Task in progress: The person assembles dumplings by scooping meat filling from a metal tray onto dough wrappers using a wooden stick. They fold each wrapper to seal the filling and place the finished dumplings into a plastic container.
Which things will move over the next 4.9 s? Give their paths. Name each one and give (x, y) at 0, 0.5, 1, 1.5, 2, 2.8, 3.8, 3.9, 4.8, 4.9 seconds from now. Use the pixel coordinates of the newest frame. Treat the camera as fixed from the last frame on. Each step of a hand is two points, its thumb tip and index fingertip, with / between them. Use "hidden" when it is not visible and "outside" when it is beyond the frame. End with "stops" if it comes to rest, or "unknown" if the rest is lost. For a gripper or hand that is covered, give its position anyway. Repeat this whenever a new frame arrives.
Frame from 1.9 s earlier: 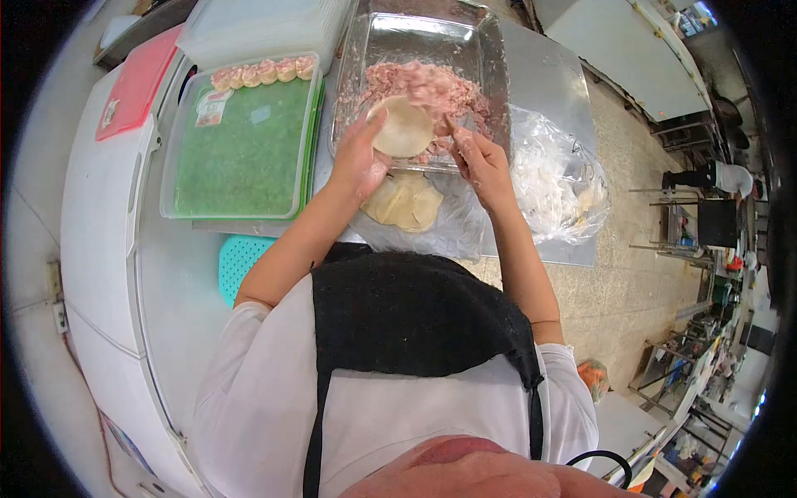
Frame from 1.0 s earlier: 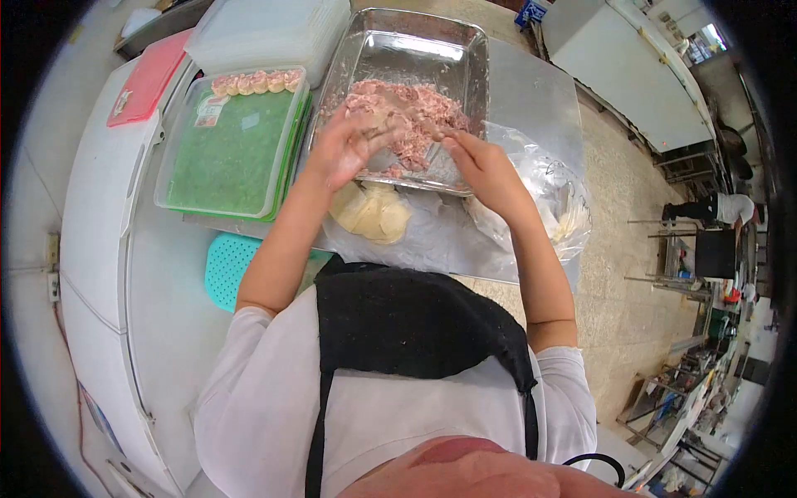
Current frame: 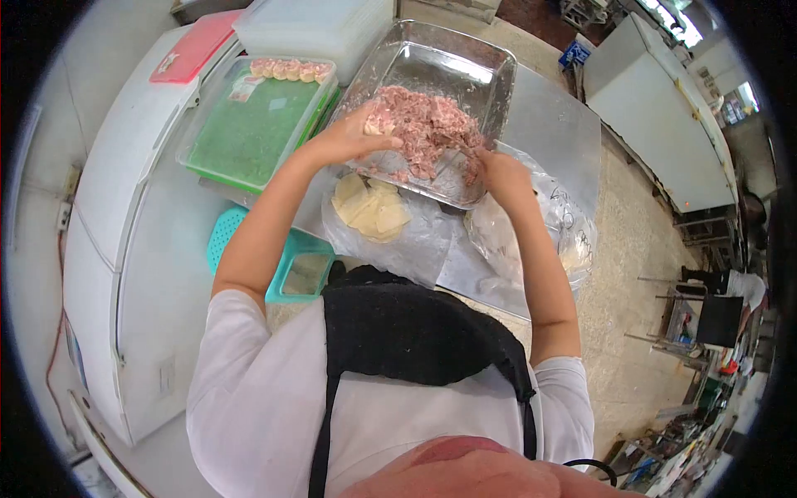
wooden spreading stick: (471, 151) (386, 121) (280, 105) (367, 147) (427, 172) (445, 182) (400, 149) (396, 151) (422, 185) (418, 181)
dough wrapper / dumpling: (379, 124) (311, 106) (217, 97) (223, 70) (240, 67) (261, 61) (245, 66) stops
left hand: (395, 143)/(386, 109) (343, 132)/(350, 101) (258, 113)/(269, 94) (243, 74)/(240, 56) (254, 70)/(245, 46) (317, 122)/(320, 103) (243, 64)/(241, 65) (245, 63)/(247, 59) (316, 129)/(326, 120) (358, 182)/(367, 175)
right hand: (479, 162)/(480, 152) (401, 139)/(405, 124) (291, 124)/(302, 116) (365, 158)/(372, 155) (430, 194)/(435, 186) (447, 181)/(453, 184) (414, 156)/(426, 168) (409, 158)/(419, 167) (438, 187)/(446, 193) (433, 181)/(440, 185)

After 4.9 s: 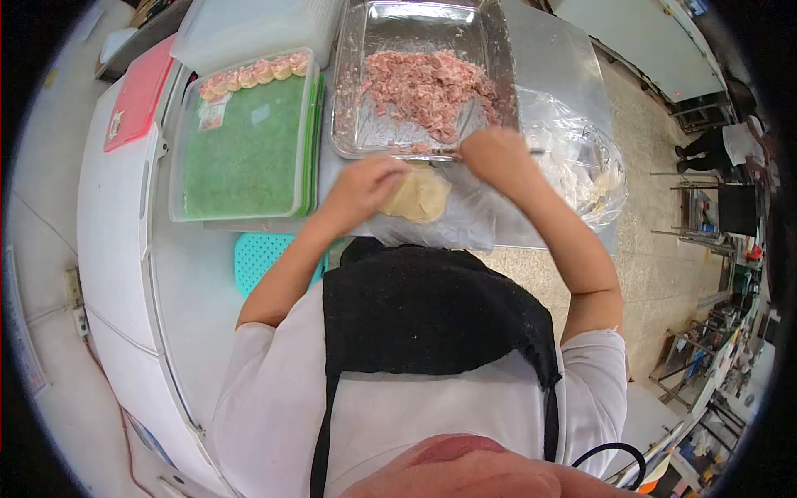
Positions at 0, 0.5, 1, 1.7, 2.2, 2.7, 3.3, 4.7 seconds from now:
wooden spreading stick: (456, 152) (478, 115) (443, 147) (428, 146) (457, 95) (443, 99) (478, 75) (481, 114)
dough wrapper / dumpling: hidden (401, 184) (376, 174) (339, 118) (363, 80) (354, 93) (401, 66) (404, 111)
left hand: (398, 174)/(404, 163) (402, 168)/(390, 156) (381, 173)/(371, 170) (329, 114)/(329, 108) (348, 66)/(349, 56) (308, 77)/(348, 64) (399, 64)/(397, 46) (426, 124)/(414, 98)
right hand: (473, 149)/(480, 150) (485, 121)/(489, 122) (463, 149)/(466, 149) (438, 139)/(450, 140) (457, 80)/(445, 98) (452, 106)/(454, 101) (498, 80)/(489, 81) (512, 122)/(507, 106)

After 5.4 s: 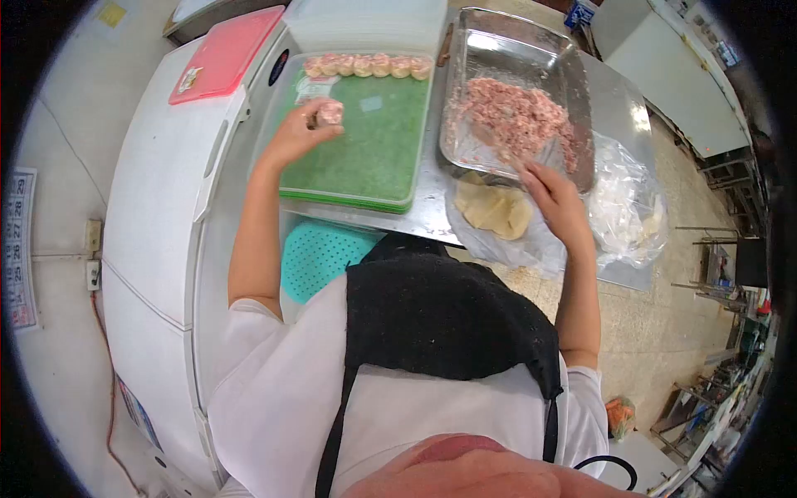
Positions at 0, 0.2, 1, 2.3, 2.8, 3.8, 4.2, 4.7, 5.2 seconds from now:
wooden spreading stick: (508, 153) (535, 169) (572, 180) (563, 157) (540, 172) (483, 110) (499, 105) (505, 153) (521, 142)
dough wrapper / dumpling: (329, 113) (285, 89) (300, 63) stops
dough wrapper / dumpling: hidden hidden hidden (526, 210) (494, 180) (441, 94) (411, 130) (428, 156) (462, 133)
left hand: (343, 129)/(338, 110) (295, 95)/(287, 76) (298, 69)/(294, 53) (537, 207)/(534, 199) (495, 169)/(493, 161) (379, 75)/(433, 67) (353, 122)/(393, 102) (379, 151)/(407, 128) (408, 117)/(435, 101)
right hand: (527, 175)/(526, 159) (545, 199)/(541, 191) (579, 209)/(571, 199) (572, 161)/(573, 161) (552, 172)/(557, 177) (512, 125)/(509, 112) (515, 99)/(526, 106) (525, 148)/(525, 157) (545, 139)/(544, 137)

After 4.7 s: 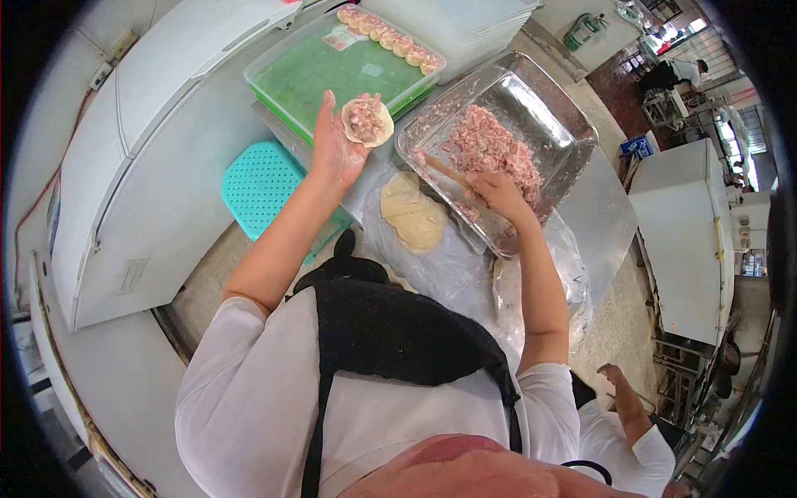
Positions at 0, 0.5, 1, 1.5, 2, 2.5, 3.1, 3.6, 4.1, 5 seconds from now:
wooden spreading stick: (451, 173) (469, 169) (464, 160) (471, 133) (440, 153) (510, 199) (487, 158) (422, 101) (445, 179) (448, 252)
dough wrapper / dumpling: (366, 121) (408, 120) (414, 134) (425, 97) (433, 124) (472, 121) (474, 128) (398, 94) (361, 64) (420, 74)
left hand: (327, 90)/(367, 91) (365, 77)/(407, 85) (378, 89)/(418, 99) (418, 53)/(448, 70) (423, 142)/(452, 129) (469, 151)/(478, 134) (475, 158)/(488, 134) (397, 111)/(411, 91) (347, 74)/(368, 57) (407, 75)/(432, 45)
right hand: (471, 178)/(468, 189) (493, 179)/(496, 180) (487, 174)/(481, 191) (488, 152)/(495, 144) (451, 180)/(454, 183) (521, 217)/(522, 211) (511, 188)/(518, 174) (436, 135)/(446, 129) (439, 211)/(448, 210) (429, 280)/(444, 272)

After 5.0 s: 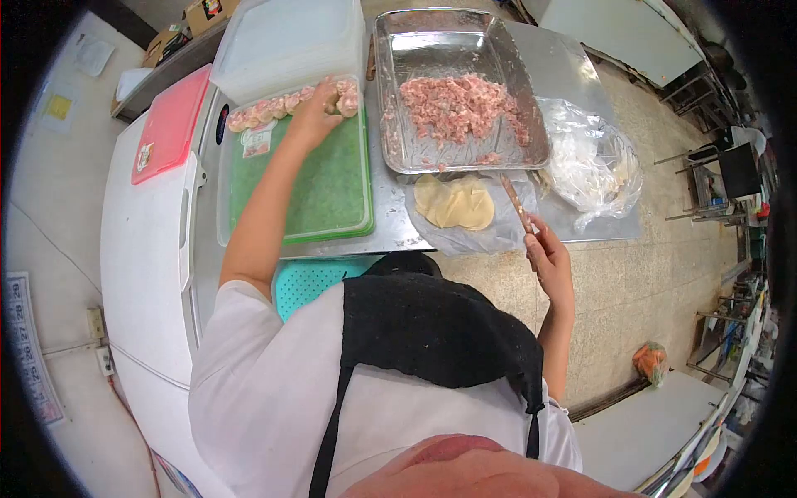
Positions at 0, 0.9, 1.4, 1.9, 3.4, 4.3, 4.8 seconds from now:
wooden spreading stick: (516, 203) (512, 152) (507, 160) (493, 155) (473, 150) (439, 160) (441, 129)
dough wrapper / dumpling: hidden (496, 196) (483, 183) (442, 173) (429, 207) (353, 156) (398, 132)
left hand: (340, 114)/(330, 74) (482, 181)/(480, 174) (474, 188)/(467, 184) (436, 178)/(429, 172) (416, 208)/(417, 194) (350, 159)/(348, 151) (339, 136)/(378, 112)
right hand: (526, 234)/(526, 218) (530, 139)/(530, 139) (525, 157)/(525, 158) (511, 147)/(516, 147) (487, 141)/(494, 139) (446, 152)/(456, 156) (471, 128)/(472, 127)

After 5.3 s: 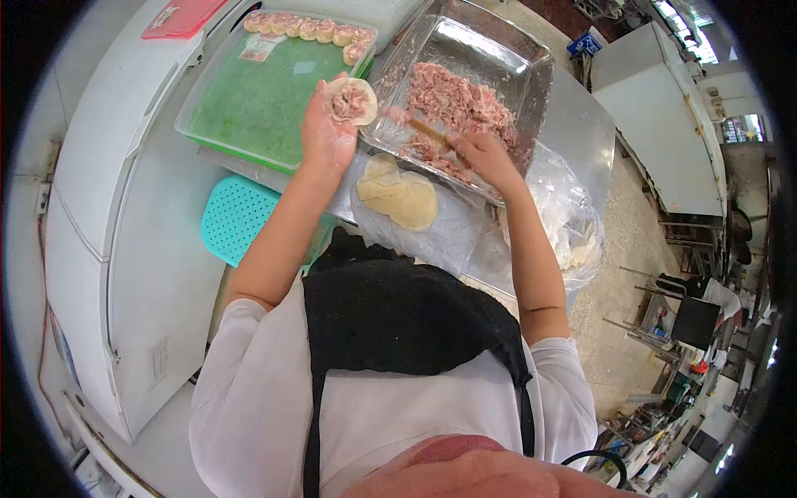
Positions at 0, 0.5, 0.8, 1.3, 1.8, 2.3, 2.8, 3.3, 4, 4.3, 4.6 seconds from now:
wooden spreading stick: (430, 131) (426, 116) (493, 114) (504, 138) (527, 139) (399, 102) (431, 146) (481, 172) (490, 173) (467, 175) (468, 179)
dough wrapper / dumpling: (351, 102) (404, 91) (440, 90) (453, 115) (460, 117) (365, 83) (292, 61) (341, 45) stops
dough wrapper: hidden hidden hidden hidden hidden (379, 175) (379, 175) (379, 175) (387, 171) (381, 169) (373, 151)
left hand: (318, 79)/(345, 72) (373, 48)/(413, 63) (451, 115)/(448, 49) (476, 138)/(467, 113) (479, 141)/(493, 94) (374, 112)/(375, 76) (292, 83)/(300, 53) (344, 49)/(342, 10) (397, 184)/(391, 174) (394, 172)/(385, 169) (385, 138)/(376, 140)
right hand: (450, 138)/(447, 144) (462, 140)/(463, 126) (519, 137)/(510, 139) (525, 156)/(524, 153) (552, 159)/(544, 147) (442, 127)/(445, 112) (436, 170)/(442, 157) (478, 214)/(483, 198) (512, 174)/(513, 178) (477, 174)/(481, 181) (475, 180)/(483, 185)

